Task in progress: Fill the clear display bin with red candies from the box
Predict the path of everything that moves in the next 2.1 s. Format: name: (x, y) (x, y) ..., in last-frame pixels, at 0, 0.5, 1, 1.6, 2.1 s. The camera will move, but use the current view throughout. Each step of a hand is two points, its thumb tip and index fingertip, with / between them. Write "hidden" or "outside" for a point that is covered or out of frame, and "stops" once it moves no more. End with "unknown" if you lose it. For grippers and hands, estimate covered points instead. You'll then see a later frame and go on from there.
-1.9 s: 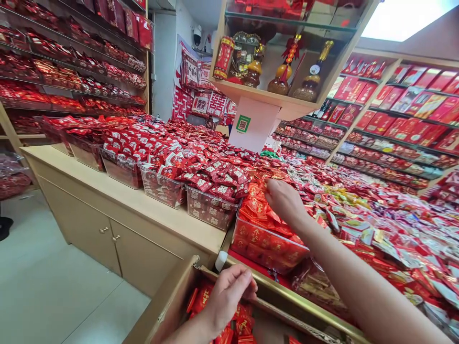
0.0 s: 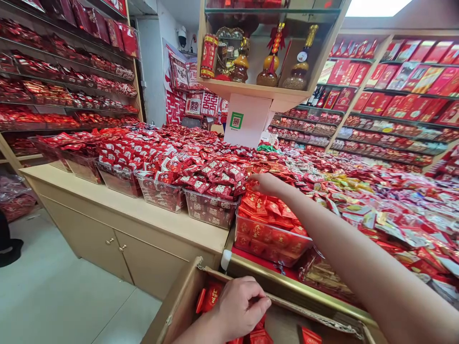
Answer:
red candy packet with gold lettering: hidden hidden outside (290, 318) (289, 312)
left hand: (268, 302)/(266, 309) (258, 339)/(258, 335) outside/(246, 340) (299, 343)/(304, 335) (296, 336)/(295, 323)
right hand: (255, 189)/(248, 183) outside outside (297, 299)/(301, 313) (290, 315)/(290, 315)

